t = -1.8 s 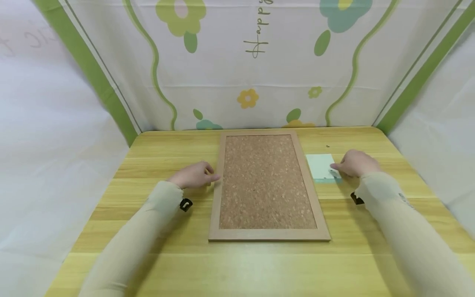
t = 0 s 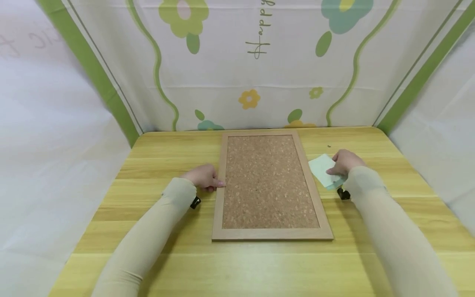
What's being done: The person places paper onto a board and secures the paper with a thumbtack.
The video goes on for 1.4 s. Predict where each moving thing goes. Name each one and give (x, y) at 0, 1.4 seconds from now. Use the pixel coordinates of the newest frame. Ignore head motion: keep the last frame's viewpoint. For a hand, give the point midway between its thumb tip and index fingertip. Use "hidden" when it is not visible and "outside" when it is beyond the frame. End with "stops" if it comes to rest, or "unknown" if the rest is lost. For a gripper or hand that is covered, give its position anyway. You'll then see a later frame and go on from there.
pale green note paper: (327, 171) (295, 141)
left hand: (218, 189) (239, 160)
right hand: (334, 168) (310, 139)

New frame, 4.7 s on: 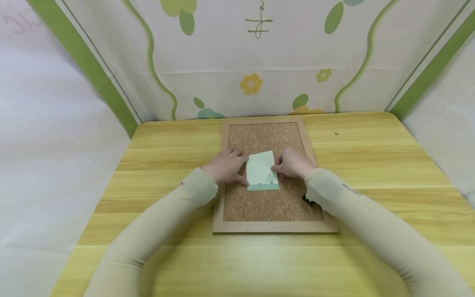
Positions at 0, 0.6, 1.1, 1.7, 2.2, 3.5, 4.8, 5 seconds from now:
small metal thumbtack: (336, 134) (336, 134) (336, 134) (336, 134) (335, 132) (331, 123) (270, 166) (265, 168)
right hand: (277, 172) (276, 172) (290, 166) (349, 129) (339, 132) (335, 123) (276, 168) (269, 171)

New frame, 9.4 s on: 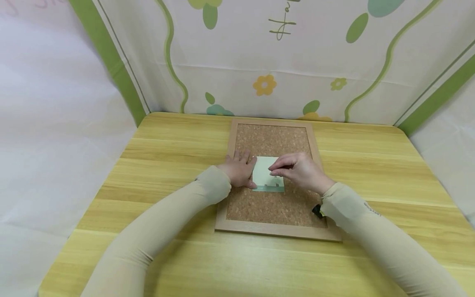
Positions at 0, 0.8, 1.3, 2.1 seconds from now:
small metal thumbtack: (270, 172) (271, 172) (274, 169) (269, 158)
right hand: (271, 174) (273, 173) (275, 172) (270, 159)

